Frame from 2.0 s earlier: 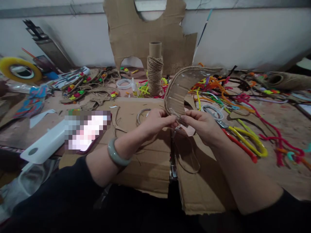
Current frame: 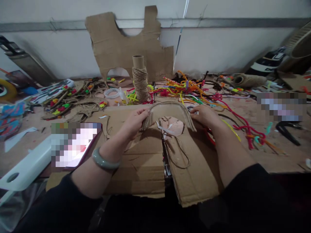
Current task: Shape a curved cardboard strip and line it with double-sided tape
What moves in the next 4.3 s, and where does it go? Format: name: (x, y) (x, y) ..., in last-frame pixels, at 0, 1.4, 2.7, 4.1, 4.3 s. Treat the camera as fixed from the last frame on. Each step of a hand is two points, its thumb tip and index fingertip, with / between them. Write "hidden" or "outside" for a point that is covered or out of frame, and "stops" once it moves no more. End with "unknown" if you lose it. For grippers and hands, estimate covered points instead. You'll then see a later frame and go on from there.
curved cardboard strip: (169, 109) (182, 148) (171, 115) (152, 75) (152, 75)
left hand: (155, 110)/(154, 113) (166, 139)/(164, 144) (158, 115)/(156, 120) (134, 97)/(134, 104) (133, 96)/(133, 104)
right hand: (191, 115)/(191, 116) (184, 110)/(181, 109) (180, 111)/(182, 118) (175, 119)/(173, 121) (176, 117)/(174, 120)

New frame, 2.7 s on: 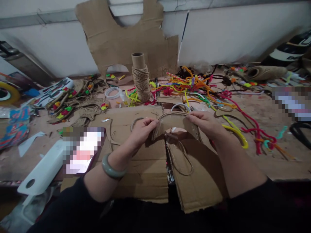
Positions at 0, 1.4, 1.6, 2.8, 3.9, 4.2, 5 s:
curved cardboard strip: (175, 120) (153, 79) (153, 79) (152, 82) (173, 124) (167, 121) (169, 123)
length of jute twine: (182, 159) (182, 159) (182, 159) (180, 124) (181, 153) (172, 141) (173, 132)
white double-sided tape roll: (180, 109) (179, 111) (179, 111) hidden hidden hidden (191, 124)
left hand: (160, 121)/(159, 125) (134, 103)/(135, 110) (134, 102)/(134, 110) (138, 107)/(140, 112) (152, 112)/(148, 124) (144, 109)/(145, 112) (147, 108)/(147, 115)
right hand: (184, 117)/(187, 123) (178, 121)/(176, 122) (180, 119)/(178, 121) (185, 98)/(182, 94) (169, 118)/(173, 117) (165, 113)/(170, 112) (169, 116)/(171, 116)

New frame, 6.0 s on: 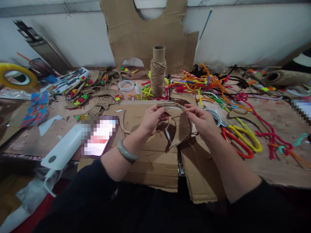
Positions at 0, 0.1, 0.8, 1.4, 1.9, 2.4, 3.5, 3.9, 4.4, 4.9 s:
curved cardboard strip: (181, 120) (180, 121) (184, 128) (184, 130) (184, 130) (184, 130) (185, 131) stops
length of jute twine: (190, 122) (193, 122) (192, 136) (191, 138) (192, 139) (192, 138) (192, 139) (194, 140) stops
left hand: (167, 108)/(167, 109) (168, 109)/(169, 111) (179, 114)/(177, 116) (182, 115)/(179, 115) (181, 113)/(177, 116) (176, 113)/(176, 114) (178, 112)/(175, 116) (178, 113)/(177, 115) (177, 111)/(175, 113) (181, 115)/(176, 115)
right hand: (185, 112)/(185, 113) (189, 110)/(187, 109) (183, 114)/(179, 115) (183, 114)/(180, 115) (182, 115)/(179, 116) (184, 114)/(182, 115) (185, 114)/(185, 116) (184, 114)/(184, 110) (184, 114)/(184, 111) (182, 115)/(181, 114)

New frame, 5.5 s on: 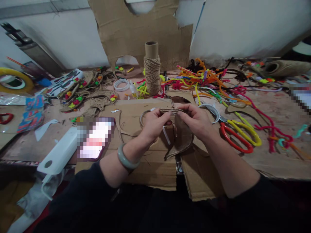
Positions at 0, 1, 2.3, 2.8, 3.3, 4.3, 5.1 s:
curved cardboard strip: (183, 130) (188, 138) (182, 128) (179, 122) (176, 119) (174, 116) (168, 127)
length of jute twine: (192, 137) (200, 145) (173, 116) (174, 113) (173, 110) (176, 109) (175, 115)
left hand: (173, 112)/(171, 113) (174, 125)/(168, 130) (168, 119)/(167, 123) (168, 117)/(167, 120) (166, 115)/(164, 119) (167, 115)/(168, 118) (172, 118)/(169, 123)
right hand: (177, 113)/(175, 110) (174, 121)/(171, 121) (179, 117)/(176, 118) (180, 115)/(177, 115) (184, 111)/(181, 111) (185, 110)/(184, 113) (181, 116)/(177, 113)

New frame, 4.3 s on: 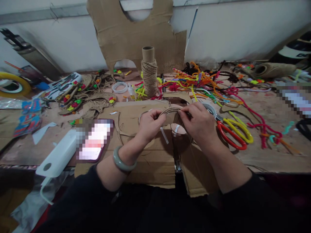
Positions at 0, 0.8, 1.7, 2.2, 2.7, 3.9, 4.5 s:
curved cardboard strip: (171, 116) (166, 126) (164, 125) (164, 125) (165, 126) (162, 133) (164, 135)
left hand: (165, 116)/(165, 118) (169, 118)/(167, 123) (165, 117)/(166, 121) (166, 117)/(166, 122) (169, 122)/(166, 127) (165, 120)/(166, 124) (167, 121)/(168, 124)
right hand: (181, 110)/(180, 113) (178, 116)/(174, 114) (179, 114)/(177, 116) (181, 114)/(180, 113) (181, 116)/(180, 112) (177, 116)/(177, 117) (179, 115)/(179, 118)

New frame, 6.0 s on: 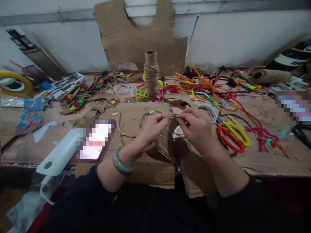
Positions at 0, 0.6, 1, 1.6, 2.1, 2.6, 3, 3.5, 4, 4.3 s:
curved cardboard strip: (165, 137) (166, 137) (167, 138) (163, 140) (164, 139) (164, 137) (164, 133) (162, 132) (167, 136) (170, 141)
length of jute twine: (172, 116) (173, 116) (173, 116) (172, 118) (172, 117) (173, 116) (173, 113) (171, 108) (174, 113) (174, 118)
left hand: (167, 120)/(166, 126) (168, 120)/(169, 126) (170, 120)/(170, 126) (168, 120)/(164, 127) (167, 118)/(163, 126) (167, 117)/(164, 125) (166, 115)/(164, 123) (162, 111)/(161, 118) (167, 116)/(166, 121) (171, 117)/(167, 126)
right hand: (179, 118)/(175, 118) (179, 117)/(178, 118) (178, 118)/(177, 113) (176, 120)/(173, 117) (179, 117)/(177, 118) (181, 116)/(180, 118) (184, 114)/(182, 115) (182, 111)/(183, 111) (181, 112)/(181, 116) (179, 116)/(181, 123)

